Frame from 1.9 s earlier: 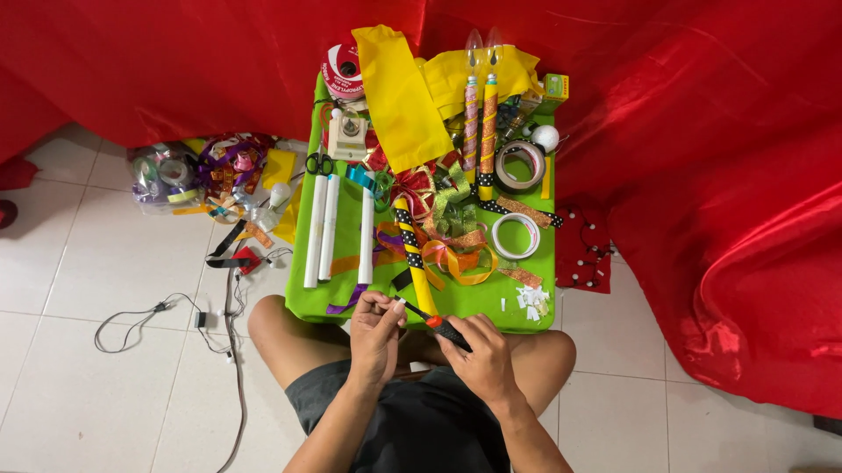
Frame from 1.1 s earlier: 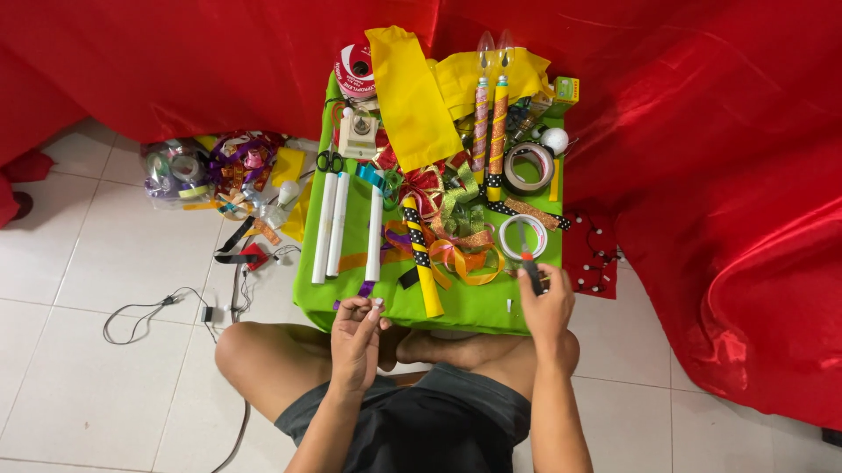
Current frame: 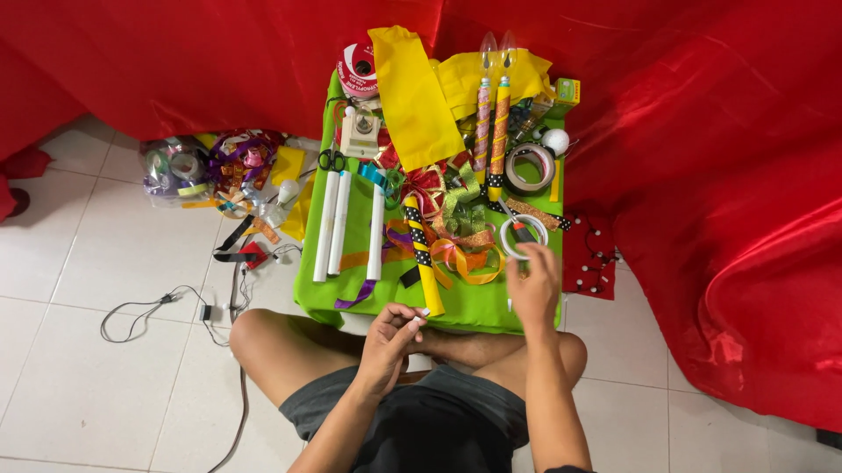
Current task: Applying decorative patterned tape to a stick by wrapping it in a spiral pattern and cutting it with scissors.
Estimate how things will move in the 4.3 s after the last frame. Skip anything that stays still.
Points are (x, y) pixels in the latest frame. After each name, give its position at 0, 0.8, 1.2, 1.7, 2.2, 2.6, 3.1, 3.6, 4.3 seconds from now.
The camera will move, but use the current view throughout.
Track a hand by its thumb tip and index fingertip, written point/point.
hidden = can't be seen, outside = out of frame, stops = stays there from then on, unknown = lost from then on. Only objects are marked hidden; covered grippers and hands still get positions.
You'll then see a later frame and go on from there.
small white piece of tape: (424, 313) (430, 312) (437, 320) (447, 334) (451, 335) (429, 323) (373, 302) hidden hidden
left hand: (417, 326)/(412, 316) (422, 327)/(419, 318) (427, 340)/(426, 326) (441, 347)/(441, 333) (445, 348)/(444, 334) (430, 330)/(429, 319) (373, 303)/(378, 303) (403, 322)/(397, 305) (411, 328)/(406, 296)
right hand: (512, 259)/(517, 247) (477, 299)/(475, 285) (449, 324)/(447, 315) (459, 326)/(457, 322) (462, 326)/(461, 325) (451, 316)/(457, 293) (418, 293)/(441, 263) (428, 286)/(417, 284) (432, 290)/(414, 285)

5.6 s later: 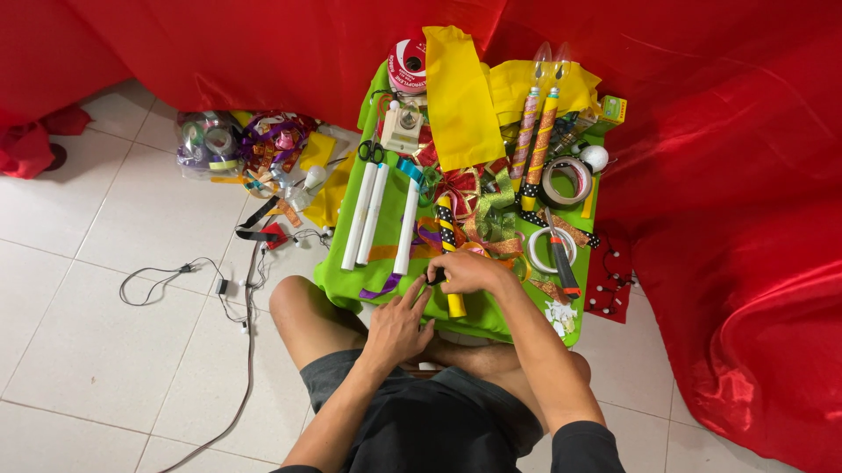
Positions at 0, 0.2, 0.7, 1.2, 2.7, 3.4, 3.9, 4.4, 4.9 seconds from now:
left hand: (428, 324)/(427, 289) (427, 323)/(426, 288) (427, 323)/(427, 289) (427, 323)/(427, 288) (427, 325)/(425, 289) (436, 314)/(427, 287) (444, 306)/(430, 283) (441, 313)/(430, 287) (439, 297)/(425, 267)
right hand: (446, 290)/(435, 283) (446, 290)/(435, 283) (444, 291)/(436, 284) (443, 291)/(436, 284) (449, 291)/(430, 271) (450, 282)/(431, 259) (468, 294)/(463, 278) (472, 299)/(469, 285) (472, 300)/(470, 286)

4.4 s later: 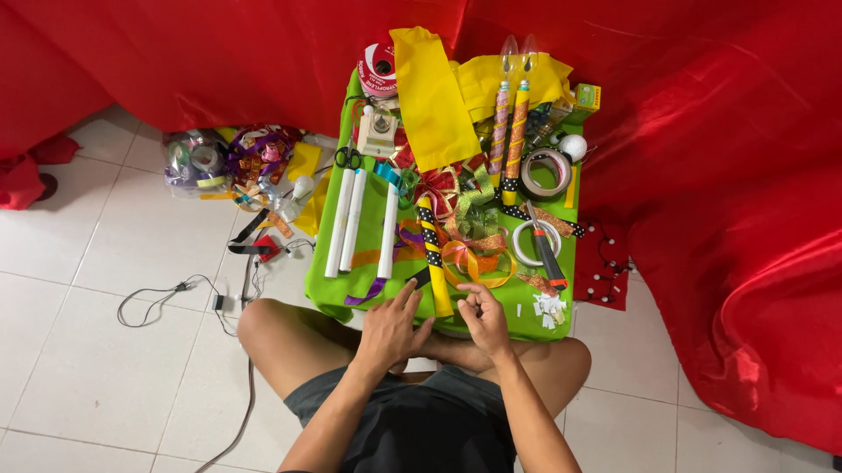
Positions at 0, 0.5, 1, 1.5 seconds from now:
left hand: (430, 318)/(417, 293) (427, 303)/(412, 272) (429, 316)/(418, 271) (386, 285)/(381, 277)

